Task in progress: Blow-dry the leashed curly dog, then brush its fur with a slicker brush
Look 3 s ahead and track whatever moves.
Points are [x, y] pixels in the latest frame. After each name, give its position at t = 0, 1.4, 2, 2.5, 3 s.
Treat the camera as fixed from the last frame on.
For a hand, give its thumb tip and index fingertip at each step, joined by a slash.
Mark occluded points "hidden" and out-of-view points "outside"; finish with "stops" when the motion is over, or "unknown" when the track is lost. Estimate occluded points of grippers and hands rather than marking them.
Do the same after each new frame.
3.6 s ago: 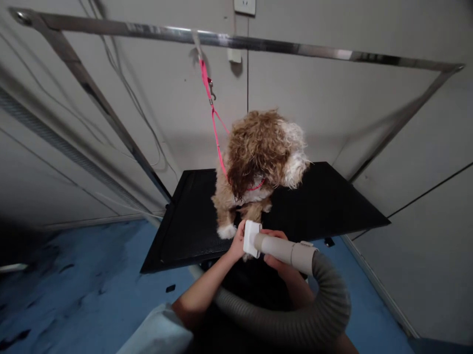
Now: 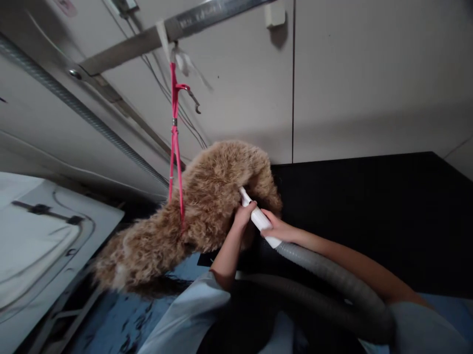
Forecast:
grey dryer hose with white nozzle: [265, 225] [236, 257] [248, 248] [218, 147] [214, 147]
curly brown and white dog: [207, 202] [174, 223] [169, 225] [163, 233] [235, 206]
left hand: [256, 202]/[251, 205] [190, 216]/[198, 207] [234, 231]/[236, 220] [209, 201]/[194, 187] [236, 212]/[241, 208]
right hand: [259, 231]/[256, 210] [243, 269]/[235, 238] [247, 256]/[234, 235] [192, 157]/[202, 145] [197, 151]/[208, 146]

